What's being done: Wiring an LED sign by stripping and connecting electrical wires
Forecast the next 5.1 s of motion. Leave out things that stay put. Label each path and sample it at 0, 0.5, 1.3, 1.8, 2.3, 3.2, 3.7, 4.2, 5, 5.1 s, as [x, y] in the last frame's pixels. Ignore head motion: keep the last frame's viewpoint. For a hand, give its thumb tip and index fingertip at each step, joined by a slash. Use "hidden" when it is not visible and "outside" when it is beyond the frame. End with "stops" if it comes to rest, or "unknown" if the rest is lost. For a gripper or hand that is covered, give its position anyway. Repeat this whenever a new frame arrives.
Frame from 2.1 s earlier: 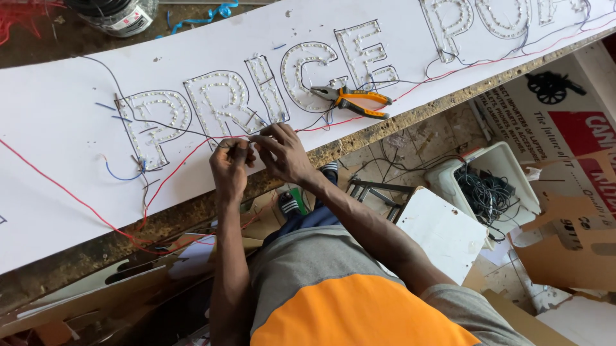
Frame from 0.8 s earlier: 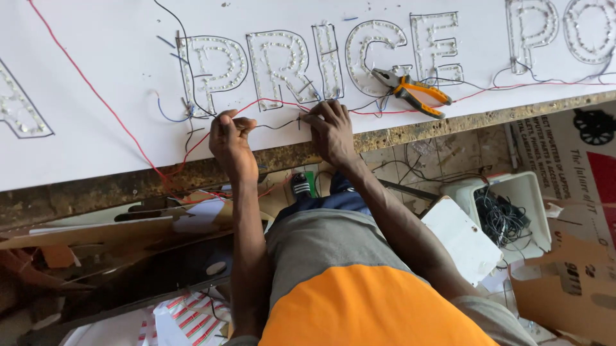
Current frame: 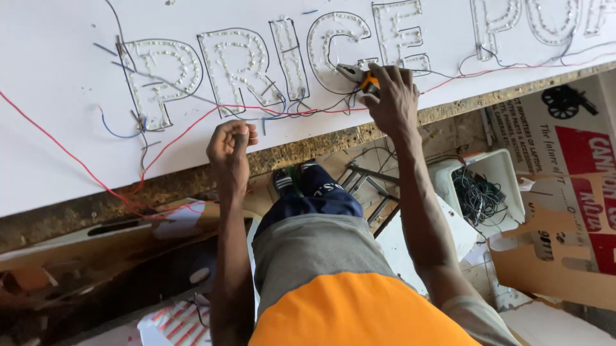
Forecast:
orange and black pliers: [368, 82] [412, 33] [235, 132] [190, 160] [160, 144] [169, 135] [167, 153] [192, 141] [171, 146] [167, 153]
long black wire: [168, 85] [174, 88] [119, 141] [106, 95] [106, 95] [106, 95] [106, 95] [106, 95] [82, 97] [68, 91]
short blue wire: [116, 134] [116, 134] [116, 134] [116, 134] [130, 134] [126, 127] [131, 123] hidden hidden hidden
left hand: [243, 127]/[247, 127] [181, 90]/[175, 75] [91, 131]/[91, 127] [135, 148]/[115, 133] [137, 149]/[117, 118] [137, 146]/[138, 136] [136, 142]/[137, 132] [141, 144]/[141, 129] [79, 101]/[91, 76] [64, 92]/[76, 82]
right hand: [363, 100]/[371, 67] [418, 34]/[406, 24] [235, 158]/[213, 124] [181, 179]/[173, 149] [151, 162]/[147, 135] [156, 144]/[155, 119] [161, 175]/[149, 147] [186, 162]/[176, 132] [170, 162]/[154, 126] [169, 174]/[150, 142]

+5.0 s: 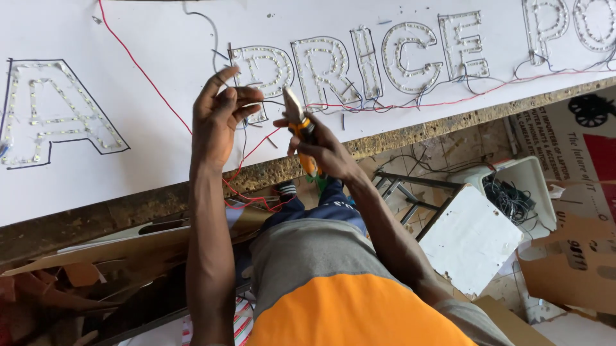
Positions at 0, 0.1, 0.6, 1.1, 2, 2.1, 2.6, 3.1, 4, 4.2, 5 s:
orange and black pliers: [300, 129] [294, 136] [287, 139] [287, 150] [282, 155] [277, 157] [236, 167] [224, 164] [231, 155] [231, 156] [246, 152]
long black wire: [223, 88] [214, 83] [230, 91] [230, 91] [202, 101] [186, 100] [185, 114] [195, 117] [196, 107] stops
long red wire: [243, 161] [243, 161] [243, 161] [233, 147] [184, 162] stops
left hand: [232, 90]/[235, 70] [220, 82]/[225, 75] [242, 144]/[242, 128] [222, 150]/[229, 146] [205, 90]/[212, 81] [200, 99]/[195, 87] [201, 114]/[198, 111] [203, 122]/[209, 119] [191, 112]/[209, 114] [194, 113]/[209, 112] [198, 113]/[213, 112]
right hand: [294, 144]/[283, 113] [291, 156]/[277, 127] [289, 151]/[281, 136] [295, 161]/[281, 145] [279, 170]/[270, 151] [273, 172]/[263, 153] [228, 178]/[228, 168] [217, 174]/[219, 164] [225, 174]/[219, 150] [228, 178]/[221, 159] [235, 175]/[237, 145]

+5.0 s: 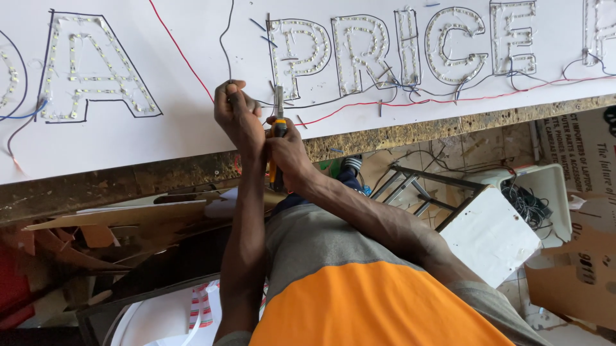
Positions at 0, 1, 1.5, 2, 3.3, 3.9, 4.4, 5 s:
orange and black pliers: [278, 130] [331, 132] [367, 114] stops
long black wire: [231, 82] [218, 64] [223, 65] [250, 78] [250, 78] [251, 79] [252, 74] [252, 82]
short blue wire: [266, 104] [266, 104] [266, 104] hidden [283, 93] [282, 98] [275, 99] [285, 101]
left hand: [233, 85]/[248, 85] [257, 82]/[254, 89] [260, 86]/[256, 93] [285, 103]/[281, 110] [286, 99]/[283, 89] [280, 106]/[283, 104] [272, 107]/[272, 105] [283, 102]/[284, 106]
right hand: [262, 154]/[265, 122] [326, 144]/[314, 123] [310, 112]/[306, 107] [303, 119]/[295, 119] [291, 90]/[291, 88] [289, 94]/[285, 89] [289, 110]/[282, 102] [287, 97]/[291, 105]

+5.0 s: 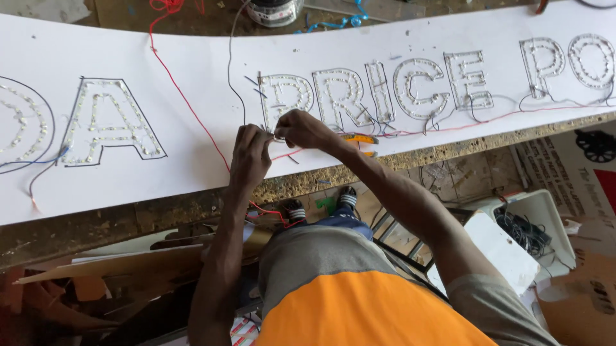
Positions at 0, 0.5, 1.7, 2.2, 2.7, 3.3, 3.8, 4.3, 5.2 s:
short blue wire: [273, 136] [267, 133] [266, 134] stops
left hand: [271, 138]/[272, 140] [265, 134]/[265, 135] [261, 131]/[263, 135] [254, 139]/[261, 136] [259, 132]/[262, 133] stops
right hand: [276, 134]/[280, 140] [273, 137]/[274, 138] [271, 135]/[268, 136] [266, 134]/[268, 146] [267, 135]/[271, 136] [267, 132]/[265, 124] [265, 132]/[265, 139] [266, 126]/[268, 130] [268, 127]/[271, 136]

